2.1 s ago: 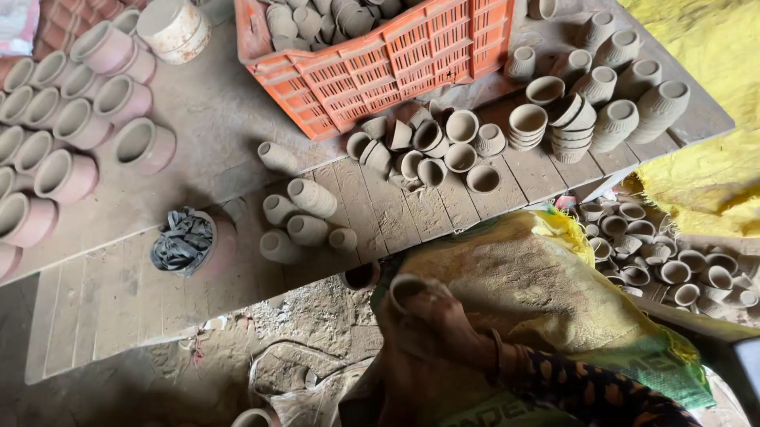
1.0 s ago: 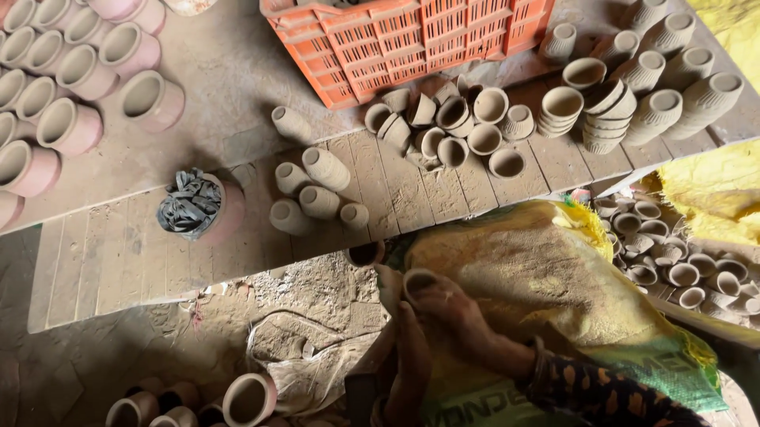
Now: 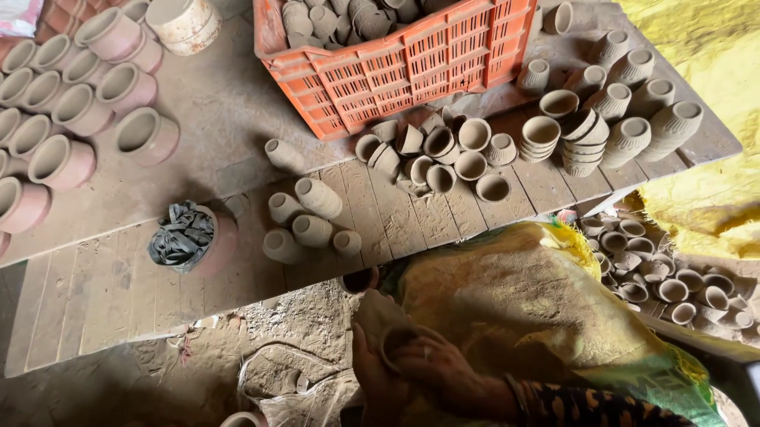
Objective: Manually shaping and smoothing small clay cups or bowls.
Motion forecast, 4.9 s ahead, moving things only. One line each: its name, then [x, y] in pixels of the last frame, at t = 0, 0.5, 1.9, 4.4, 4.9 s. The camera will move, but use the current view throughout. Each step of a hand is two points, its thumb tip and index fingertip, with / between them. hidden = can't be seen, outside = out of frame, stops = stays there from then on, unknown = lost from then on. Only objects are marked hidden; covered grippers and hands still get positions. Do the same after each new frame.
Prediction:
small ribbed clay cup: [404, 350] [412, 294] [403, 339] [454, 320] [438, 348]
beige sandpaper piece: [379, 318] [402, 329] [372, 306] [450, 327] [424, 340]
left hand: [353, 328]/[382, 302] [356, 324]/[381, 295] [347, 314]/[374, 287] [425, 314]/[442, 287] [418, 323]/[444, 300]
right hand: [409, 371]/[395, 361] [405, 320]/[404, 305] [411, 359]/[402, 347] [426, 365]/[449, 380] [419, 355]/[414, 321]

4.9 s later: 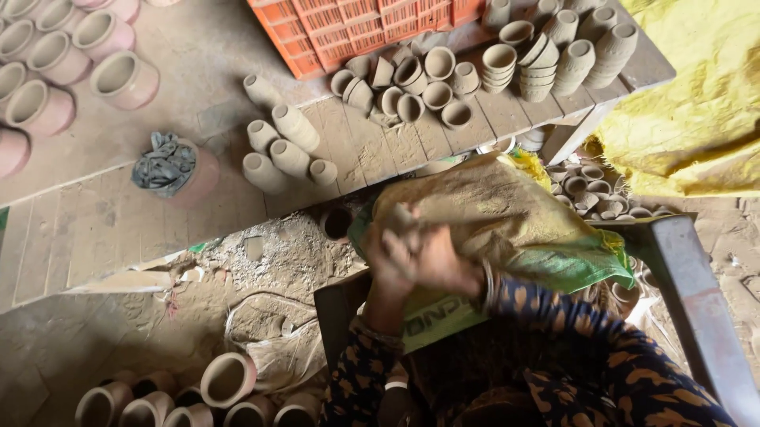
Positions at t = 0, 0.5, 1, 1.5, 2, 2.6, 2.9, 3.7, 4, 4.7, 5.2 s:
small ribbed clay cup: [406, 231] [409, 250] [455, 210] [419, 219] [415, 224] [408, 241] [416, 229] [412, 242] [421, 245] [428, 246] [454, 242]
beige sandpaper piece: [395, 237] [385, 224] [384, 225] [382, 217] [388, 219] [384, 219] [375, 221] [377, 211] [395, 207] [404, 216] [443, 240]
left hand: [390, 220]/[414, 201] [363, 215]/[384, 204] [361, 219]/[364, 189] [368, 216]/[375, 182] [395, 226]/[374, 196] [362, 211]/[367, 182] [355, 218]/[362, 183] [380, 209]/[372, 179] [395, 200]/[394, 181] [398, 223]/[406, 189] [448, 236]/[432, 203]
right hand: [390, 240]/[384, 207] [407, 215]/[413, 226] [460, 174]/[452, 191] [429, 241]/[421, 227] [423, 246]/[413, 236] [412, 264]/[398, 248] [426, 252]/[419, 239] [423, 255]/[411, 247] [429, 259]/[417, 252] [434, 262]/[425, 254] [449, 249]/[439, 240]

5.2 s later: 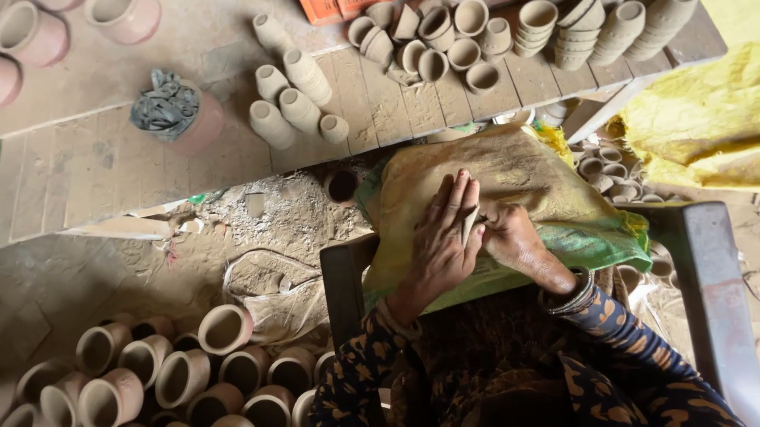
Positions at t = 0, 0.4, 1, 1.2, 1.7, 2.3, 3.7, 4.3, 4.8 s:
small ribbed clay cup: [477, 225] [456, 222] [477, 231] [454, 228] [460, 238] [459, 240] [451, 225] [507, 223] [503, 223]
beige sandpaper piece: [469, 222] [438, 207] [464, 222] [432, 249] [447, 204] [442, 204] [439, 233] [434, 216] [419, 214]
left hand: [474, 218]/[462, 181] [432, 198]/[442, 176] [469, 220]/[468, 191] [431, 196]/[465, 184] [451, 205]/[459, 181] [445, 202]/[457, 178] [418, 201]/[437, 191] [414, 198]/[427, 184] [411, 208]/[415, 185]
right hand: [470, 233]/[461, 222] [460, 247]/[450, 227] [472, 244]/[460, 233] [464, 256]/[454, 241] [466, 251]/[459, 244] [462, 255]/[453, 241] [472, 247]/[462, 238] [524, 190]/[491, 201] [525, 182]/[476, 203]

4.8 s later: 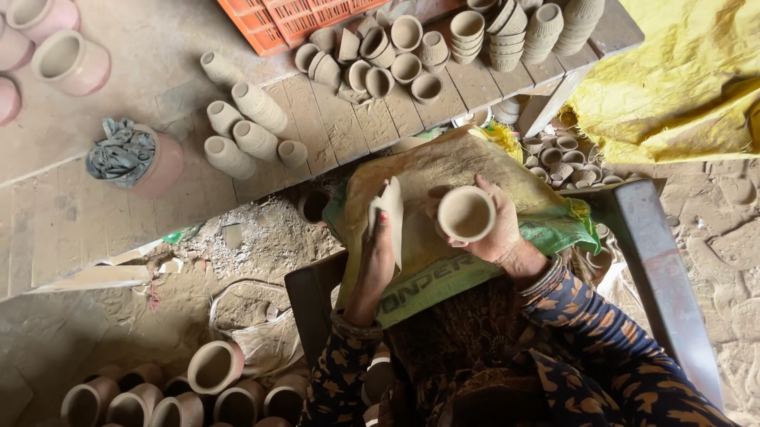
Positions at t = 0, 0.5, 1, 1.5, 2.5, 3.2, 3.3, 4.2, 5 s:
small ribbed clay cup: [467, 215] [493, 223] [479, 221] [439, 198] [433, 196] [426, 225] [423, 234] [466, 193] [460, 217]
beige sandpaper piece: [391, 217] [383, 217] [388, 215] [393, 218] [395, 217] [414, 250] [416, 257] [460, 201] [454, 219]
left hand: [380, 213]/[383, 190] [371, 214]/[373, 195] [376, 211]/[378, 186] [376, 208]/[379, 190] [380, 211]/[388, 189] [394, 219]/[406, 198] [391, 218]/[413, 199] [456, 181]/[454, 157] [468, 194]/[467, 170]
right hand: [480, 173]/[438, 200] [491, 181]/[458, 220] [484, 180]/[444, 198] [461, 194]/[441, 188] [455, 200]/[436, 199] [423, 228]/[430, 203] [418, 237]/[426, 207] [466, 186]/[457, 188] [454, 220]/[448, 201]

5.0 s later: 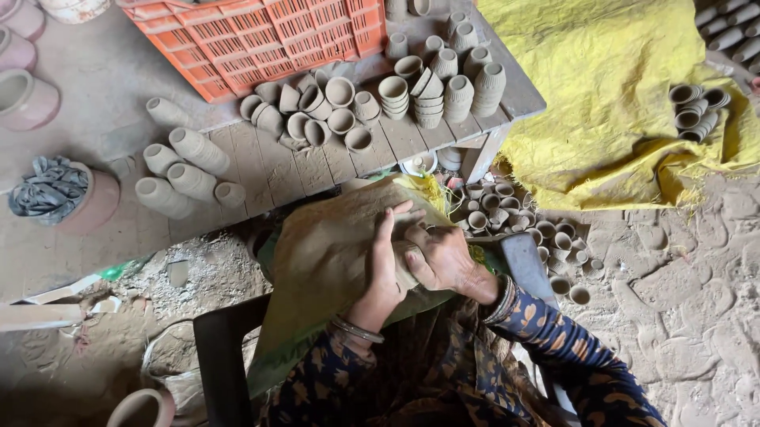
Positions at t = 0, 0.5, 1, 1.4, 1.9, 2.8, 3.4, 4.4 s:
small ribbed clay cup: [416, 251] hidden hidden hidden hidden hidden hidden [415, 217]
beige sandpaper piece: [404, 255] [399, 254] [394, 253] hidden hidden hidden hidden [376, 233]
left hand: [415, 231]/[416, 208] [448, 307]/[453, 275] [405, 250]/[400, 223] [421, 259]/[429, 236] [455, 274]/[449, 239] [448, 278]/[448, 248] [472, 286]/[467, 257] [343, 222]/[357, 202]
right hand: [409, 255]/[405, 236] [408, 253]/[407, 243] [406, 264]/[402, 256] [403, 258]/[404, 257] [404, 252]/[406, 257] [400, 260]/[390, 264] [392, 271]/[390, 256] [428, 201]/[431, 184]

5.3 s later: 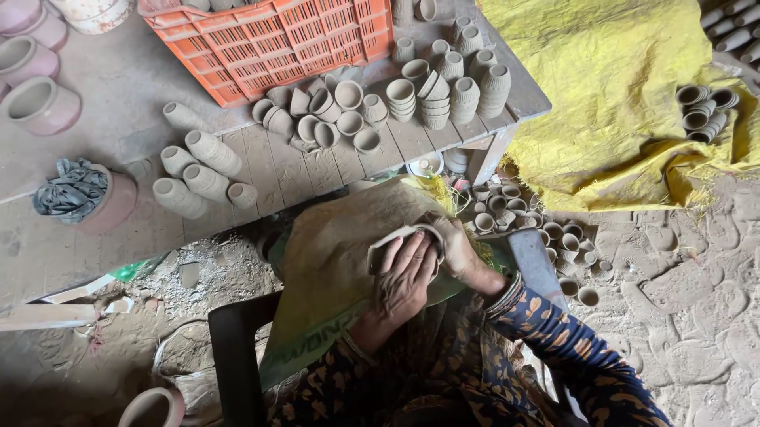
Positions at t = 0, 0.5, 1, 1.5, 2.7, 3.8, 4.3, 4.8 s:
small ribbed clay cup: [432, 235] [427, 231] [432, 233] [446, 225] [439, 228] [441, 214] [457, 213] [447, 219]
beige sandpaper piece: [404, 237] [426, 247] [434, 252] [444, 253] [432, 245] [437, 231] [380, 232] [383, 241]
left hand: [433, 265]/[434, 242] [436, 263]/[426, 239] [439, 251]/[425, 224] [448, 255]/[450, 251] [444, 265]/[444, 253] [437, 247]/[441, 231] [381, 246]/[378, 226] [389, 254]/[384, 233]
right hand: [437, 215]/[417, 221] [428, 227]/[419, 217] [433, 219]/[416, 228] [438, 226]/[428, 221] [440, 223]/[423, 225] [444, 202]/[429, 204] [470, 185]/[434, 206] [465, 191]/[439, 198]

